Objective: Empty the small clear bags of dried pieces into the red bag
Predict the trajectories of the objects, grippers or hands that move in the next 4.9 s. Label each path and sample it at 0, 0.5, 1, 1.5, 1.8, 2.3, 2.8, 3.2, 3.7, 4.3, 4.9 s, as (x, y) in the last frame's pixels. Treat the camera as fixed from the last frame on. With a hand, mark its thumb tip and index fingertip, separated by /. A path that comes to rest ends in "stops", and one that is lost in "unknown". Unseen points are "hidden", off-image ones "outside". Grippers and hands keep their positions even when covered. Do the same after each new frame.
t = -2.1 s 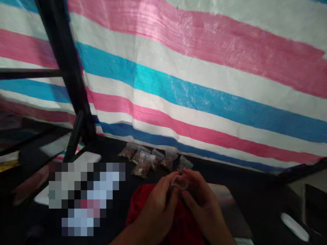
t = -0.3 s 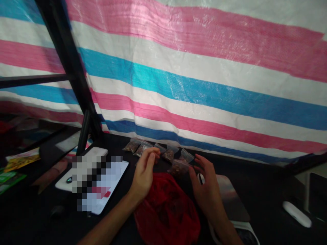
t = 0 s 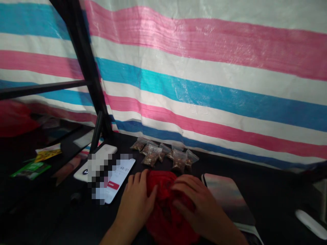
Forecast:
red plastic bag: (168, 206) (160, 207) (157, 208) (167, 207) (167, 201) (164, 210) (163, 212) (164, 200) (173, 211) stops
small clear zip bag: (179, 161) (179, 161) (179, 161) (179, 161) (179, 161) (179, 161) (179, 161) (182, 161) (181, 177) (180, 168) (173, 167)
left hand: (152, 182)/(149, 169) (148, 194)/(150, 176) (142, 206)/(145, 183) (156, 191)/(164, 178) (148, 189)/(159, 172) (169, 201)/(175, 181) (176, 157)/(172, 162) (181, 161)/(177, 162) (184, 189)/(183, 183) (176, 170)/(182, 172) (178, 168)/(177, 178)
right hand: (176, 201)/(169, 192) (165, 213)/(161, 205) (167, 206)/(158, 204) (193, 204)/(183, 203) (193, 207)/(173, 190) (189, 212)/(170, 202) (191, 205)/(181, 205) (190, 205)/(181, 205) (192, 180)/(191, 177) (185, 167)/(184, 173) (177, 173)/(178, 178)

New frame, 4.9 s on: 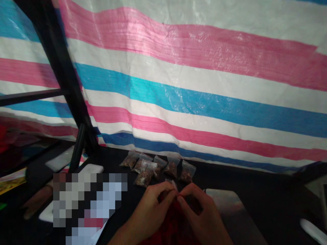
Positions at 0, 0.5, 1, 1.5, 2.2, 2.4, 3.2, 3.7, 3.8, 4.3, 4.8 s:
small clear zip bag: (172, 188) (170, 192) (181, 197) (181, 200) (178, 207) (182, 200) (197, 177) (191, 164) (194, 166) (211, 178) (211, 178)
small clear zip bag: (188, 171) (188, 171) (188, 171) (188, 171) (188, 171) (188, 171) (188, 171) (188, 171) (187, 172) (170, 173) (175, 180)
left hand: (178, 190)/(178, 203) (170, 209)/(168, 210) (169, 215)/(169, 219) unknown
right hand: (178, 196)/(178, 202) (184, 203)/(182, 207) (190, 192)/(185, 179) (179, 208)/(182, 183) (185, 206)/(184, 192) (193, 192)/(194, 189) (199, 177)/(195, 176) (192, 164)/(189, 163) (190, 163)/(188, 165) (169, 191)/(167, 189) (172, 191)/(171, 192)

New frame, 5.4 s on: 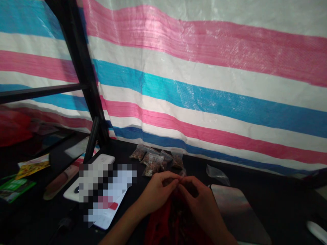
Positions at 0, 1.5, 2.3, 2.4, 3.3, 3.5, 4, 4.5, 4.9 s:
small clear zip bag: (181, 176) (186, 210) (184, 213) (186, 213) (194, 170) (191, 166) (192, 166) (194, 165) (196, 165)
small clear zip bag: (177, 160) (177, 160) (177, 160) (177, 160) (177, 160) (177, 160) (177, 157) (176, 174) (177, 173)
left hand: (180, 181)/(185, 181) (169, 202)/(177, 191) (164, 191)/(173, 180) (164, 191)/(173, 180) (176, 191)/(176, 186) (173, 187)/(174, 182) (167, 176)/(168, 173) (172, 168)/(170, 174) (177, 173)/(174, 178)
right hand: (179, 183)/(178, 185) (182, 216)/(177, 191) (186, 216)/(179, 197) (187, 213)/(180, 197) (191, 165)/(197, 158) (188, 164)/(193, 158) (176, 160)/(178, 152) (187, 174)/(175, 165) (181, 176)/(180, 175)

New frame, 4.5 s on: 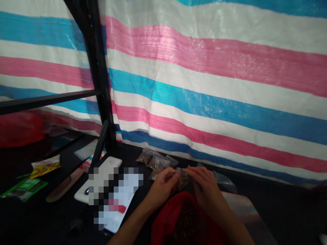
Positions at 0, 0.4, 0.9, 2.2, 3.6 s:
small clear zip bag: (183, 179) (186, 177) (202, 185) (206, 202) (199, 208)
left hand: (181, 172)/(178, 179) (186, 177)/(182, 183) (189, 200)/(185, 186) (194, 224)/(196, 207) (169, 194)/(182, 183)
right hand: (194, 179)/(182, 170) (189, 181)/(188, 180) (198, 182)/(202, 166) (201, 206)/(196, 178) (205, 202)/(198, 187)

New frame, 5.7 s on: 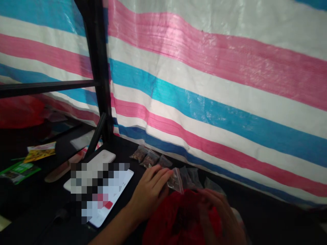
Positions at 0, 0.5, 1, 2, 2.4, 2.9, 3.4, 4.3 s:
red plastic bag: (181, 219) (181, 219) (181, 219) (181, 219) (181, 219) (181, 219) (179, 228) (179, 229)
small clear zip bag: (174, 180) (181, 193) (183, 193) (181, 189) (181, 197) (194, 198) (192, 212) (186, 224)
left hand: (164, 183)/(173, 172) (168, 192)/(181, 191) (180, 196)/(177, 202) (180, 201)/(177, 208) (175, 198)/(172, 205) (184, 214)/(173, 217) (165, 203)/(166, 198) outside/(187, 219)
right hand: (196, 201)/(193, 190) (186, 197)/(182, 202) (180, 202)/(180, 211) (182, 203)/(180, 209) (187, 203)/(188, 209) (189, 198)/(192, 182) (193, 217)/(191, 192) (186, 229)/(182, 202)

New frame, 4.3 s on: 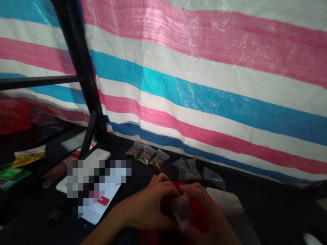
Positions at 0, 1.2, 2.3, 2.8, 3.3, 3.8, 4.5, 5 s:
small clear zip bag: (181, 210) (192, 191) hidden hidden hidden hidden hidden hidden
small clear zip bag: (159, 160) (159, 160) (162, 166) (166, 173) (163, 170) (165, 169) (166, 173) (172, 174)
left hand: (179, 232)/(184, 206) (181, 203)/(184, 190) (156, 170)/(161, 166) (169, 175)/(168, 178) (168, 177)/(170, 178) (164, 175)/(171, 172) (163, 175)/(162, 182) (161, 176)/(167, 180)
right hand: (183, 215)/(178, 190) (204, 182)/(204, 182) (166, 163)/(165, 168) (166, 172)/(162, 175) (164, 171)/(162, 175) (167, 169)/(163, 173) (169, 175)/(169, 177) (174, 155)/(170, 153)

